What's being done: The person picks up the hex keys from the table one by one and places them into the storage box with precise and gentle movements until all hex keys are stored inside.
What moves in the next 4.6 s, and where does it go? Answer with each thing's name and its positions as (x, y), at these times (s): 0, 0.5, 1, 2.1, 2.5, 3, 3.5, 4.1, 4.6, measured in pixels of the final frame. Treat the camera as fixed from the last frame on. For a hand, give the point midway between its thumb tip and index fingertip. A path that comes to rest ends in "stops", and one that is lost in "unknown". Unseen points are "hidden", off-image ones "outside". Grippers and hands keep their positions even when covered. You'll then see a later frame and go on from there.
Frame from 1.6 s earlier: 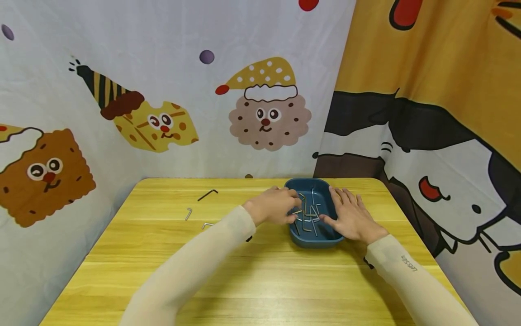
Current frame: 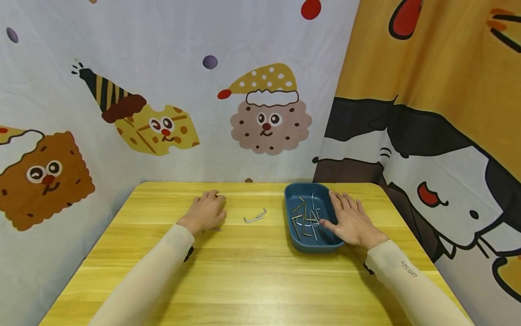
black hex key: (211, 196) (212, 196) (208, 197) (209, 207) stops
left hand: (227, 206) (217, 207) (214, 217) (215, 208) (213, 207) (214, 208) stops

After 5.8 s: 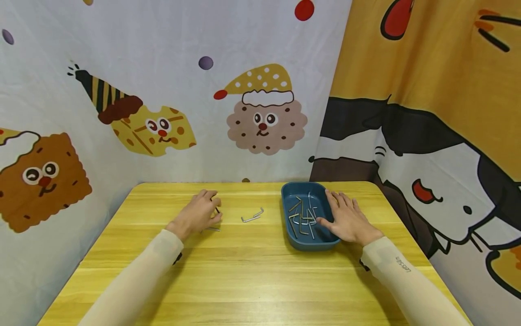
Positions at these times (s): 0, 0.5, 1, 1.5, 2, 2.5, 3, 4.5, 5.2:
black hex key: (217, 208) (228, 206) (239, 205) (251, 206) (263, 205) (276, 204) (287, 204) hidden (296, 210)
left hand: (221, 211) (232, 211) (245, 210) (256, 210) (269, 209) (282, 209) (291, 210) (301, 211) (274, 207)

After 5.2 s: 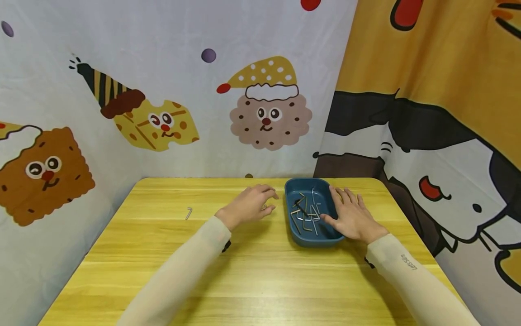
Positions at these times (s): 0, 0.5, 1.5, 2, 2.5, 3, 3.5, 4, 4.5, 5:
left hand: (278, 204) (257, 212) (246, 227) (250, 223) (250, 224) (249, 226) (248, 227) (250, 226) (256, 224) (263, 222)

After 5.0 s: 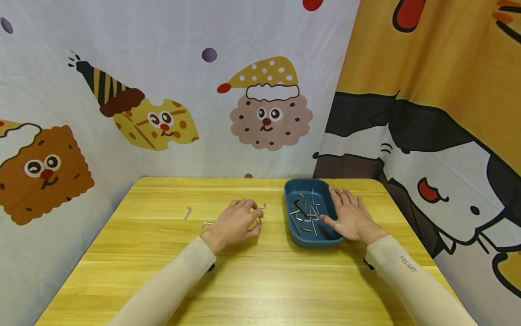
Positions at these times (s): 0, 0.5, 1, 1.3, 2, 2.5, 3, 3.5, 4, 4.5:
silver hex key: (260, 220) (273, 218) (286, 216) (293, 219) hidden hidden hidden hidden hidden hidden
left hand: (263, 222) (275, 218) (287, 217) (295, 218) (304, 224) (307, 226) (305, 225) (286, 220) (257, 220) (242, 221)

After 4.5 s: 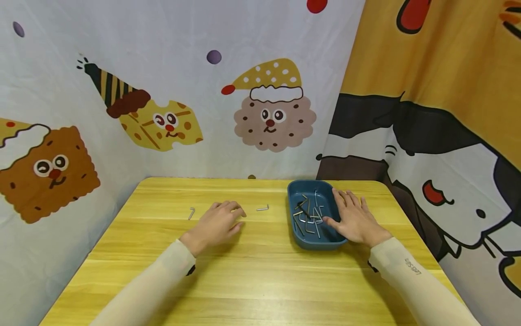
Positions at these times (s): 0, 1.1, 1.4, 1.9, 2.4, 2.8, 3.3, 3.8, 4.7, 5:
small silver hex key: (191, 214) hidden hidden hidden (192, 216) (193, 217) hidden hidden (203, 212) (213, 212)
left hand: (245, 222) (199, 218) (196, 219) (196, 221) (196, 221) (196, 221) (197, 220) (198, 220) (205, 213) (216, 214)

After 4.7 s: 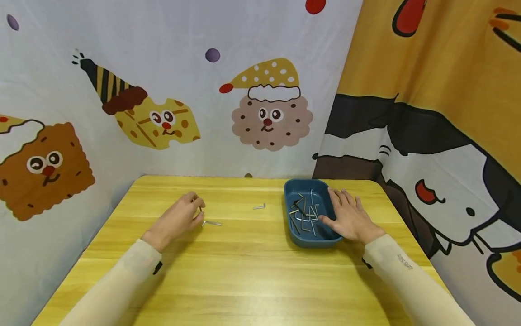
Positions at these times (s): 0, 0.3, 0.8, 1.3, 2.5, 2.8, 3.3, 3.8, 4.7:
small silver hex key: (200, 210) (210, 210) (227, 210) (245, 211) hidden hidden hidden (320, 230) (320, 230)
left hand: (203, 211) (213, 212) (231, 213) (250, 213) (302, 217) (314, 220) (324, 224) (316, 224) (288, 208)

